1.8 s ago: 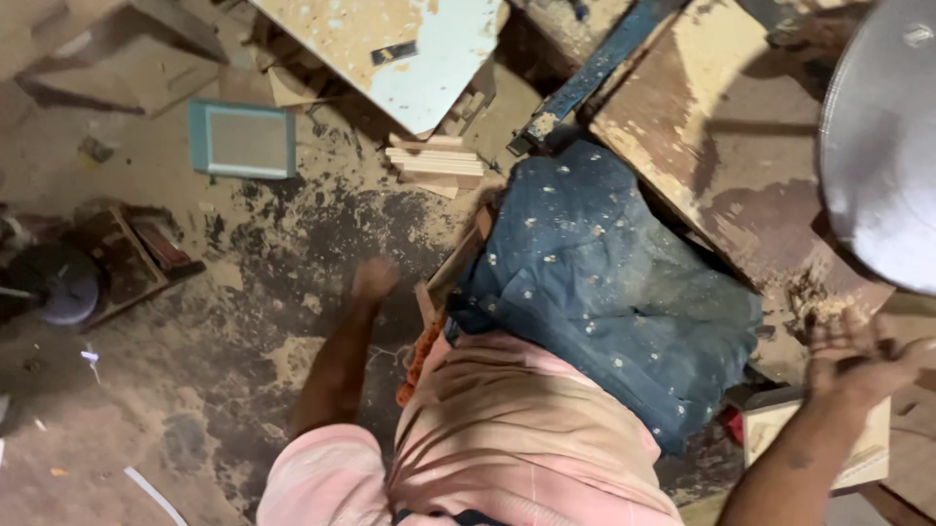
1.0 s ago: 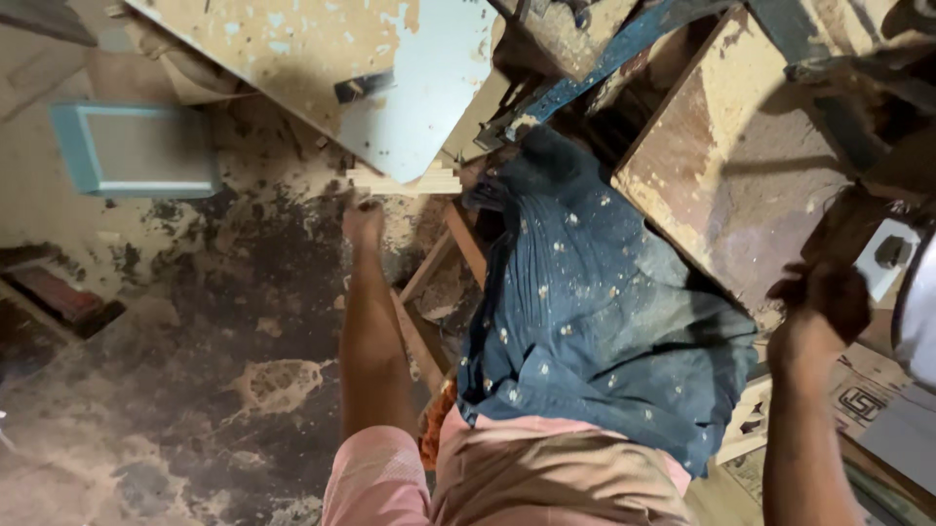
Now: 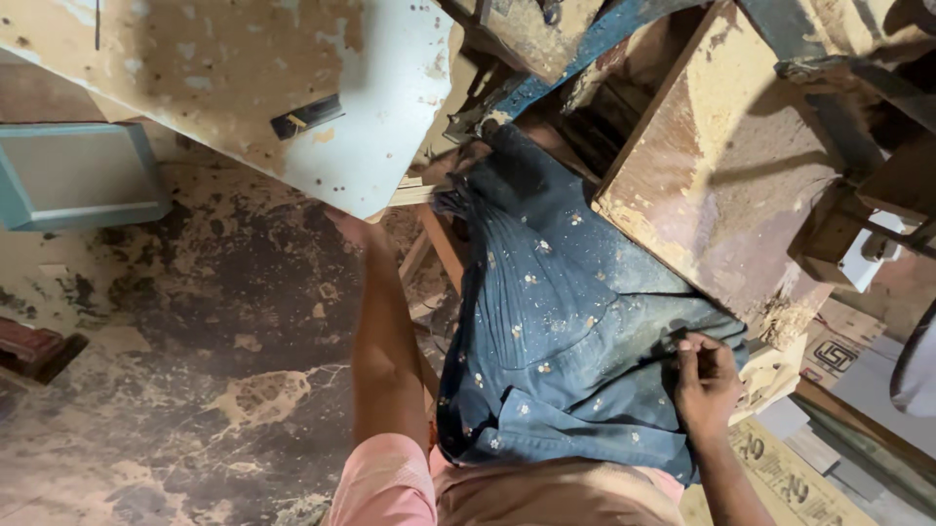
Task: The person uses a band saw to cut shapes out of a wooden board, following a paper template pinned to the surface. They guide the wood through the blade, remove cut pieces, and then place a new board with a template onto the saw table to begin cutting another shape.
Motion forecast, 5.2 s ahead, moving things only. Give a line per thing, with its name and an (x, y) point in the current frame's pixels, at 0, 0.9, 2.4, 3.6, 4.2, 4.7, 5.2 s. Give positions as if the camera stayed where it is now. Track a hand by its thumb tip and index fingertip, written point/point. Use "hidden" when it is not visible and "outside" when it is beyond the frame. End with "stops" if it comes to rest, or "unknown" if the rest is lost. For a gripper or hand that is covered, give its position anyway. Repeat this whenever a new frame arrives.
plywood board with paper template: (405, 197) (403, 200) (406, 190) (365, 252) (330, 353) (356, 320) (317, 374)
left hand: (314, 157)/(299, 178) (307, 151)/(325, 175) (394, 153)/(360, 159) (354, 291)/(337, 278) (325, 410)/(327, 403) (331, 399)/(339, 392) outside
right hand: (683, 321)/(689, 317) (680, 318)/(688, 313) (686, 323)/(693, 320) (718, 368)/(723, 360) (718, 382)/(723, 372) (718, 383)/(722, 375) (633, 448)/(612, 412)

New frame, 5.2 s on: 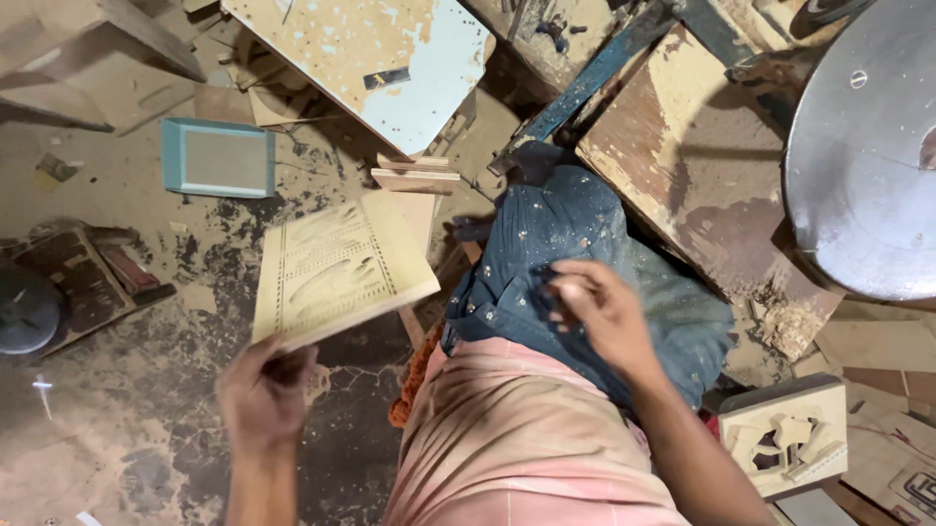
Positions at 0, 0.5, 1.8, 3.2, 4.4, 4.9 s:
plywood board with paper template: (339, 272) (561, 176) (625, 255) (866, 167) outside outside
left hand: (272, 339)/(283, 347) (441, 313)/(445, 249) (543, 281)/(559, 232) outside outside outside
right hand: (576, 287)/(565, 269) (625, 288)/(615, 241) (785, 342)/(809, 311) outside/(904, 235) outside outside

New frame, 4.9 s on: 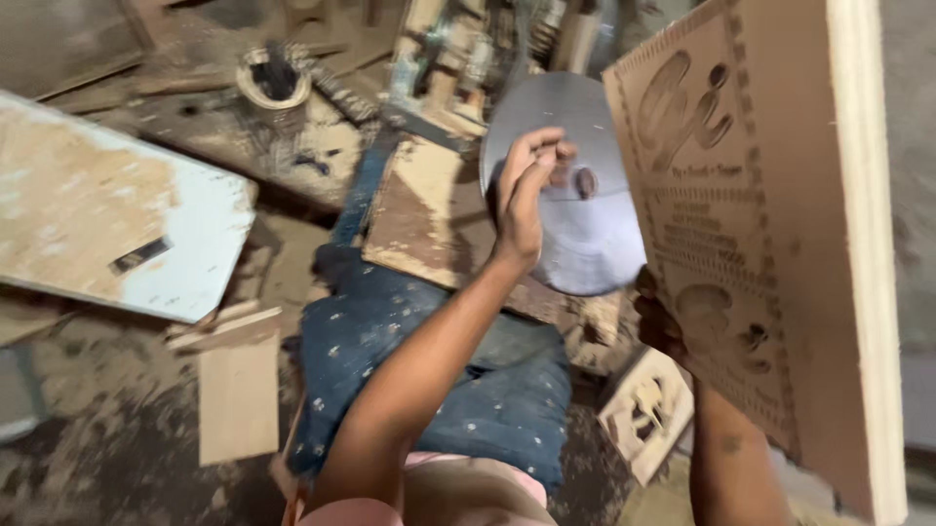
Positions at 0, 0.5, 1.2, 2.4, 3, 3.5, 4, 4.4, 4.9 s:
plywood board with paper template: (753, 241) (484, 244) (461, 306) (457, 318) (456, 315) (451, 317) stops
flat dark metal scraper: (140, 256) (152, 246) (139, 258) (520, 312) (365, 344) (489, 309) (423, 373) (421, 361) (370, 358)
left hand: (551, 159)/(559, 134) (131, 251)/(109, 222) (123, 247)/(116, 237) (299, 306)/(248, 270) (408, 353)/(389, 304) (403, 358)/(387, 309) (402, 362)/(388, 313) (406, 359)/(392, 310) (402, 359)/(385, 311)
right hand: (704, 269)/(640, 288) (585, 296)/(603, 281) (518, 365)/(508, 346) (522, 296)/(534, 290) (447, 283)/(441, 279) (424, 320)/(420, 317) (483, 337)/(488, 338) (440, 355)/(445, 353) (477, 277)/(474, 273)

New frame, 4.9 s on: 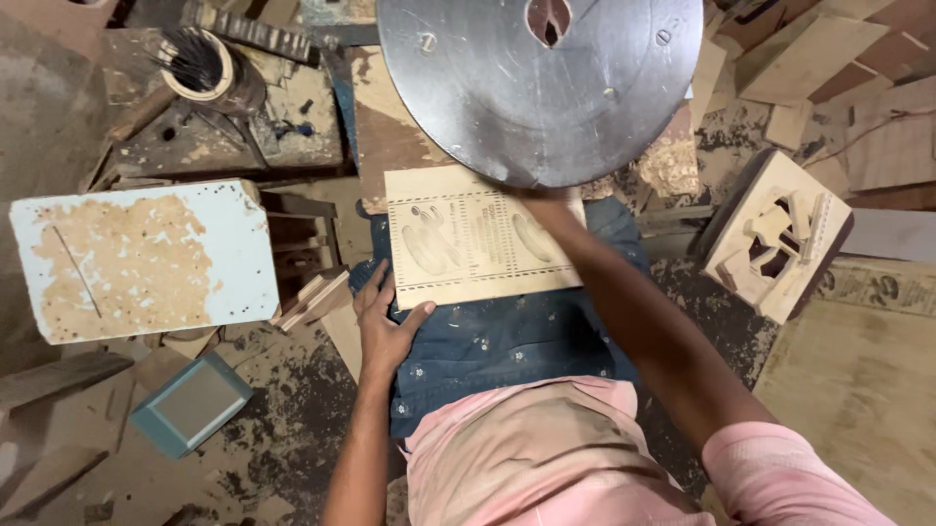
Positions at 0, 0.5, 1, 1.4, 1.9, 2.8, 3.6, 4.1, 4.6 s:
plywood board with paper template: (483, 237) (486, 219) (507, 217) (684, 210) (626, 127) outside outside (566, 79) (508, 105)
flat dark metal scraper: (421, 297) (359, 317) (283, 294) (226, 277) stops
left hand: (437, 298)/(402, 257) (322, 269)/(323, 263) (215, 252)/(165, 241) (244, 172)/(215, 147) outside (619, 4)/outside outside (492, 62)/outside (437, 110)/(381, 52)
right hand: (494, 175)/(493, 170) (481, 305)/(451, 259) (546, 272)/(521, 241) (772, 247)/(743, 221) (731, 141)/(701, 127) outside/(622, 73) outside/(619, 38) outside/(622, 8) (597, 62)/(621, 3)

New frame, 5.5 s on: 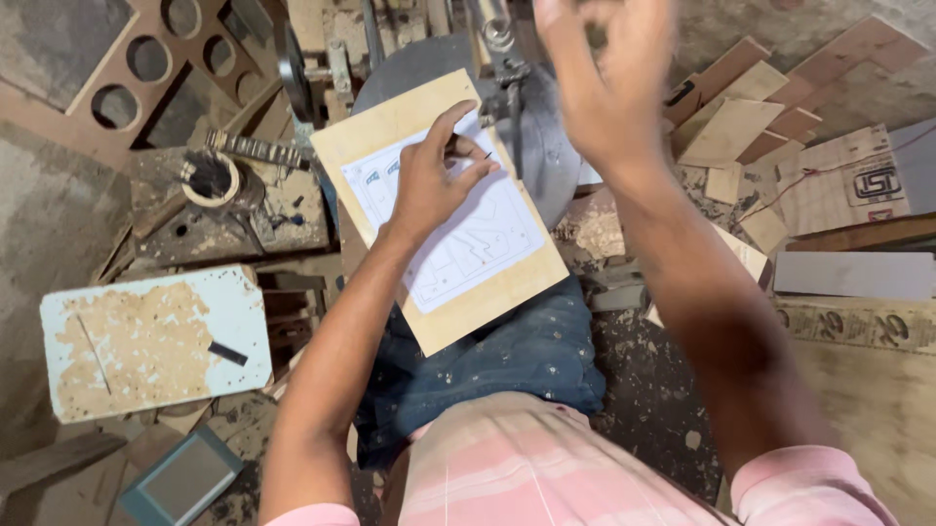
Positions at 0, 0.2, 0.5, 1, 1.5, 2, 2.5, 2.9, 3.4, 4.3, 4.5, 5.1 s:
plywood board with paper template: (442, 216) (443, 217) (439, 215) (436, 219) (418, 218) (447, 197) (447, 197) (447, 197) (447, 197) (459, 200) stops
left hand: (490, 165)/(473, 110) (489, 156)/(470, 94) (485, 143)/(473, 111) (470, 146)/(467, 136) (418, 219)/(409, 199) (392, 422)/(384, 407) (370, 468)/(372, 460) (384, 466)/(378, 469) (356, 335)/(339, 308) (453, 134)/(441, 94) (453, 134)/(441, 93) (461, 141)/(448, 95)
right hand: (535, 17)/(544, 7) outside outside (453, 139)/(477, 46) (442, 85)/(471, 50) (581, 232)/(579, 221) (584, 435)/(586, 439) (612, 298)/(613, 286) (570, 172)/(592, 130) (575, 178)/(580, 131) (578, 173)/(583, 138) (505, 134)/(500, 111)

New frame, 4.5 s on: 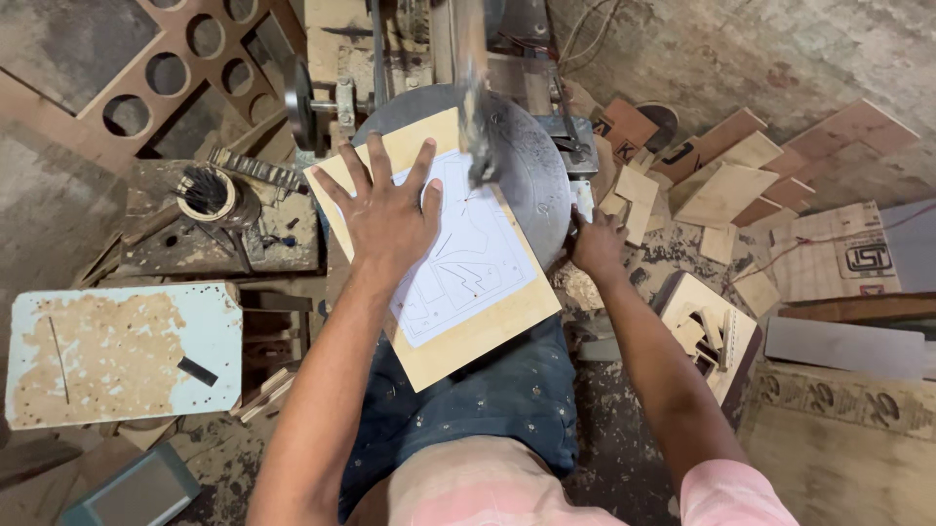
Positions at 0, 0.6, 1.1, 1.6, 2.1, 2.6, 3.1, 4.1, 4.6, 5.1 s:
plywood board with paper template: (436, 248) (443, 245) (434, 233) stops
left hand: (435, 185)/(428, 144) (443, 193)/(433, 147) (484, 352)/(434, 281) (483, 348)/(435, 281) (485, 348)/(436, 284) (487, 349)/(437, 285) (484, 345)/(438, 282) (486, 347)/(440, 278) stops
right hand: (564, 229)/(571, 196) (489, 188)/(487, 166) (491, 190)/(492, 174) (493, 191)/(499, 164) (492, 190)/(497, 171) (489, 188)/(495, 174) (491, 187)/(496, 157) (490, 187)/(492, 157) (488, 188)/(492, 176) (485, 188)/(491, 145)

